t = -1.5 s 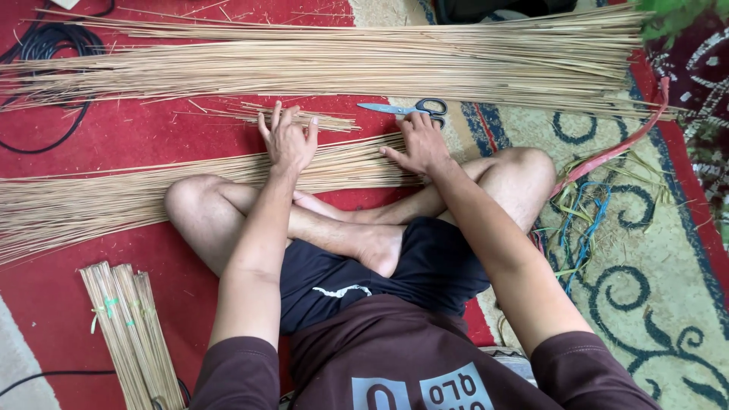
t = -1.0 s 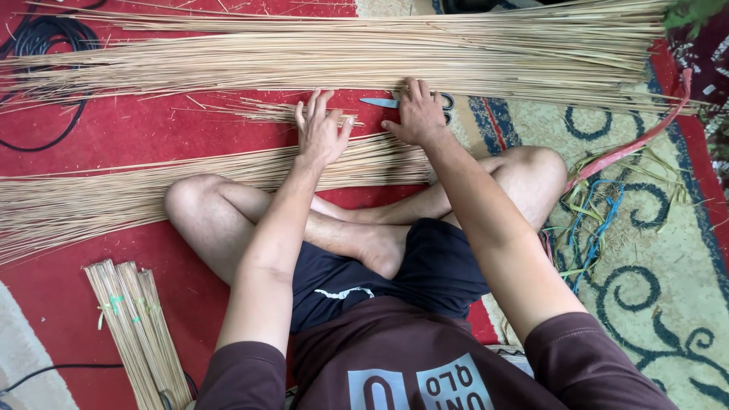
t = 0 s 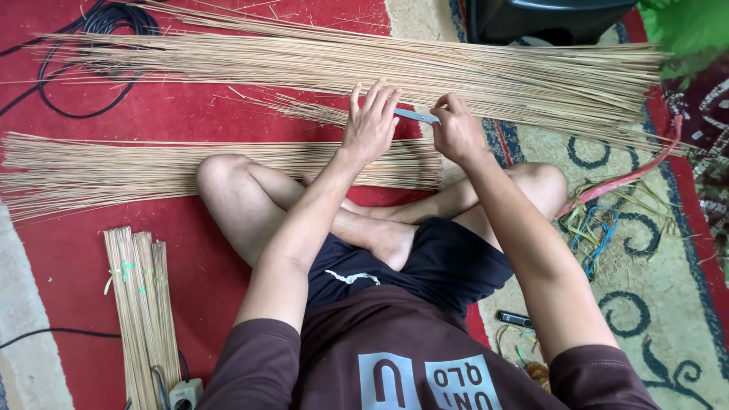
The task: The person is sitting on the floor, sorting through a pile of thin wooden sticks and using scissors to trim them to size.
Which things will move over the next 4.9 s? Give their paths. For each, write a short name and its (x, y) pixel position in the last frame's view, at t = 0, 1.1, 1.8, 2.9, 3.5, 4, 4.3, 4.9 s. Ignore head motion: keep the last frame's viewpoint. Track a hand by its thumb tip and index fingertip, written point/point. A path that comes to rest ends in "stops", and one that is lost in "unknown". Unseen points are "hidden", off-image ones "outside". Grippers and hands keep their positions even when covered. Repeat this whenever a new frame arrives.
single thin wooden stick: hidden (270, 131) (218, 127) (217, 143) hidden hidden hidden hidden
left hand: (395, 119)/(398, 91) (363, 137)/(360, 134) (350, 137)/(346, 134) (348, 150)/(348, 140) (344, 153)/(347, 140) (351, 161)/(354, 151) (344, 161)/(355, 145) (342, 164)/(357, 143)
right hand: (434, 125)/(433, 113) (420, 142)/(422, 140) (431, 144)/(433, 142) (428, 148)/(431, 144) (428, 152)/(432, 149) (427, 155)/(431, 150) (428, 152)/(429, 148) (428, 148)/(431, 144)

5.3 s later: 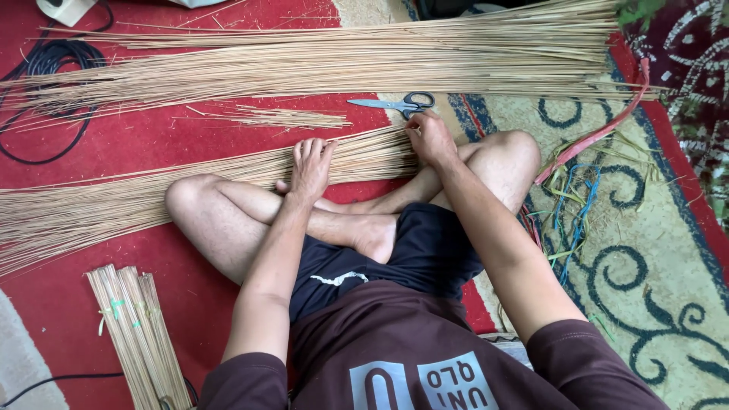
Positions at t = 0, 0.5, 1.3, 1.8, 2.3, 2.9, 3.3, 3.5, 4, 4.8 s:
small bunch of thin wooden sticks: hidden hidden hidden (215, 168) (225, 168) (230, 193) (232, 175) (228, 166) (211, 152) (241, 129)
left hand: (320, 165)/(335, 143) (319, 166)/(332, 145) (322, 164)/(332, 146) (324, 148)/(327, 141) (344, 139)/(350, 139) (348, 145)/(353, 149) (347, 140)/(353, 144) (344, 138)/(349, 137) (340, 142)/(343, 139) (339, 135)/(345, 127)
right hand: (407, 134)/(408, 130) (411, 139)/(410, 135) (412, 139)/(412, 135) (415, 124)/(412, 123) (433, 112)/(439, 100) (433, 105)/(438, 92) (436, 105)/(443, 92) (438, 106)/(445, 94) (427, 117)/(450, 96) (417, 127)/(411, 125)

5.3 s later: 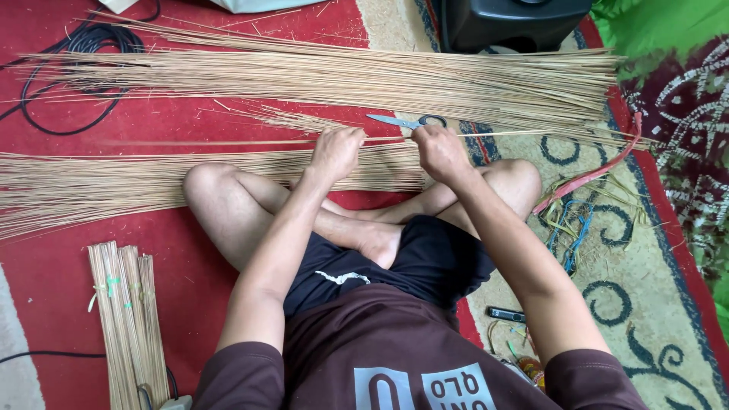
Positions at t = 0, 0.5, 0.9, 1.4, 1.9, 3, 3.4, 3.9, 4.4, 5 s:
small bunch of thin wooden sticks: (330, 140) (370, 140) (393, 151) (434, 178) (441, 190) (450, 205) (452, 205) (447, 206) (451, 210) (451, 220)
left hand: (353, 146)/(356, 143) (369, 146)/(371, 144) (383, 154)/(381, 154) (386, 157)/(385, 156) (379, 158)/(380, 156) (362, 133)/(370, 124) (341, 128)/(351, 118) (323, 123)/(331, 112) (300, 119)/(307, 111) (314, 138)/(320, 131)
right hand: (418, 138)/(417, 139) (412, 147)/(414, 148) (400, 157)/(405, 160) (403, 166)/(399, 168) (400, 163)/(393, 167) (394, 160)/(389, 166) (390, 159)/(384, 169) (380, 160)/(376, 171) (377, 163)/(376, 174) (441, 126)/(446, 117)

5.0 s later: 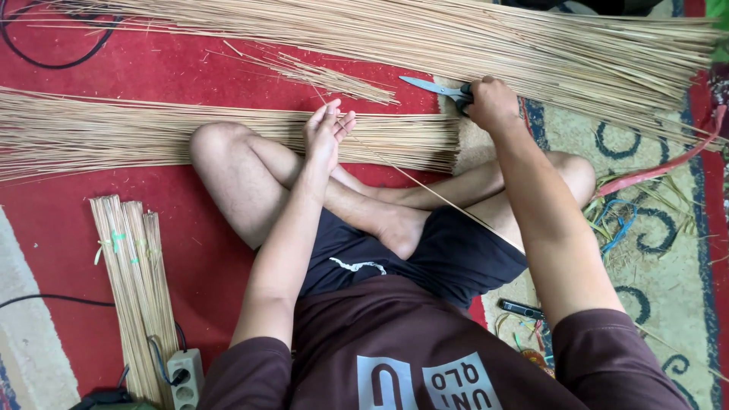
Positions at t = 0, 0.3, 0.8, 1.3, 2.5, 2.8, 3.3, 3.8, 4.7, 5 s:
black-handled scissors: (451, 92) (448, 85) (403, 101) (398, 105) (397, 104) (395, 104) (392, 104) (390, 108) (432, 93) (430, 98)
small bunch of thin wooden sticks: (469, 215) (472, 214) (471, 212) (471, 214) (468, 215) (467, 215) (467, 215) (464, 215) (460, 211) (449, 201)
left hand: (331, 109)/(338, 101) (339, 110)/(341, 100) (357, 111)/(353, 105) (365, 117)/(361, 109) (364, 122)/(361, 113) (364, 122)/(361, 113) (363, 123)/(361, 113) (362, 125)/(360, 117) (352, 121)/(352, 115) (349, 114)/(348, 111)
right hand: (471, 108)/(478, 98) (472, 106)/(477, 92) (399, 120)/(428, 113) (403, 122)/(429, 113) (401, 123)/(430, 111) (400, 123)/(431, 111) (396, 122)/(425, 113) (395, 126)/(425, 117) (454, 108)/(463, 84) (453, 114)/(461, 100)

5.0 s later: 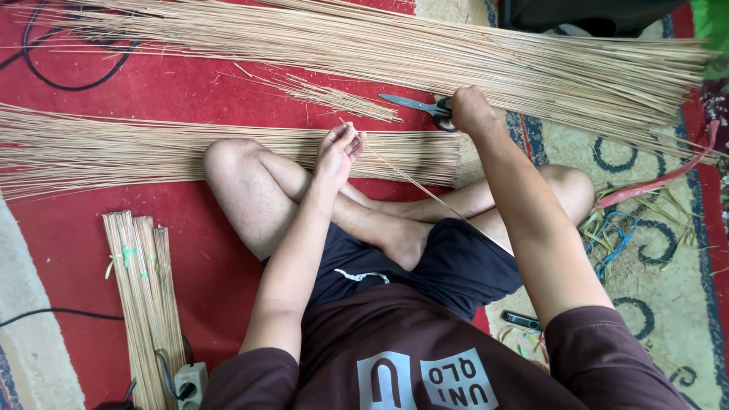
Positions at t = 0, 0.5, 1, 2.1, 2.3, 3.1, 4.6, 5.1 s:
black-handled scissors: (429, 108) (426, 128) stops
small bunch of thin wooden sticks: (450, 208) (474, 208) (483, 210) (428, 154) (413, 161) (310, 152) (250, 146) hidden
left hand: (351, 126)/(350, 123) (316, 89)/(312, 87) (375, 162)/(386, 154) (350, 148)/(358, 143) (397, 163)/(401, 158) (382, 161)/(383, 160) (328, 155)/(331, 153) (325, 157)/(325, 154)
right hand: (453, 123)/(460, 110) (415, 150)/(410, 165) (395, 157)/(393, 169) (452, 161)/(454, 162) (426, 167)/(429, 166) (433, 168)/(435, 167) (447, 159)/(446, 152) (446, 159)/(443, 151)

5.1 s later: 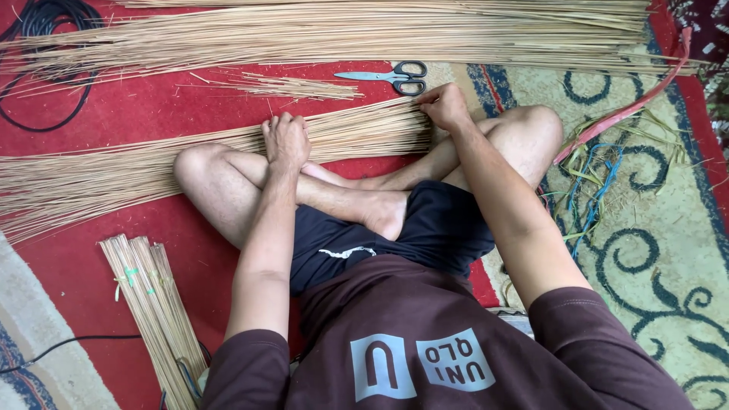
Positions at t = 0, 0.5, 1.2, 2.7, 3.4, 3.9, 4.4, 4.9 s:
left hand: (303, 133)/(302, 130) (307, 128)/(302, 113) (308, 132)/(304, 116) (308, 133)/(305, 119) (310, 134)/(306, 120) (310, 134)/(305, 119) (320, 134)/(315, 113) (365, 157)/(353, 110)
right hand: (422, 109)/(417, 101) (437, 101)/(427, 93) (438, 104)/(423, 96) (439, 108)/(426, 101) (436, 108)/(423, 102) (437, 108)/(425, 103) (438, 105)/(429, 100) (417, 95)/(428, 108)

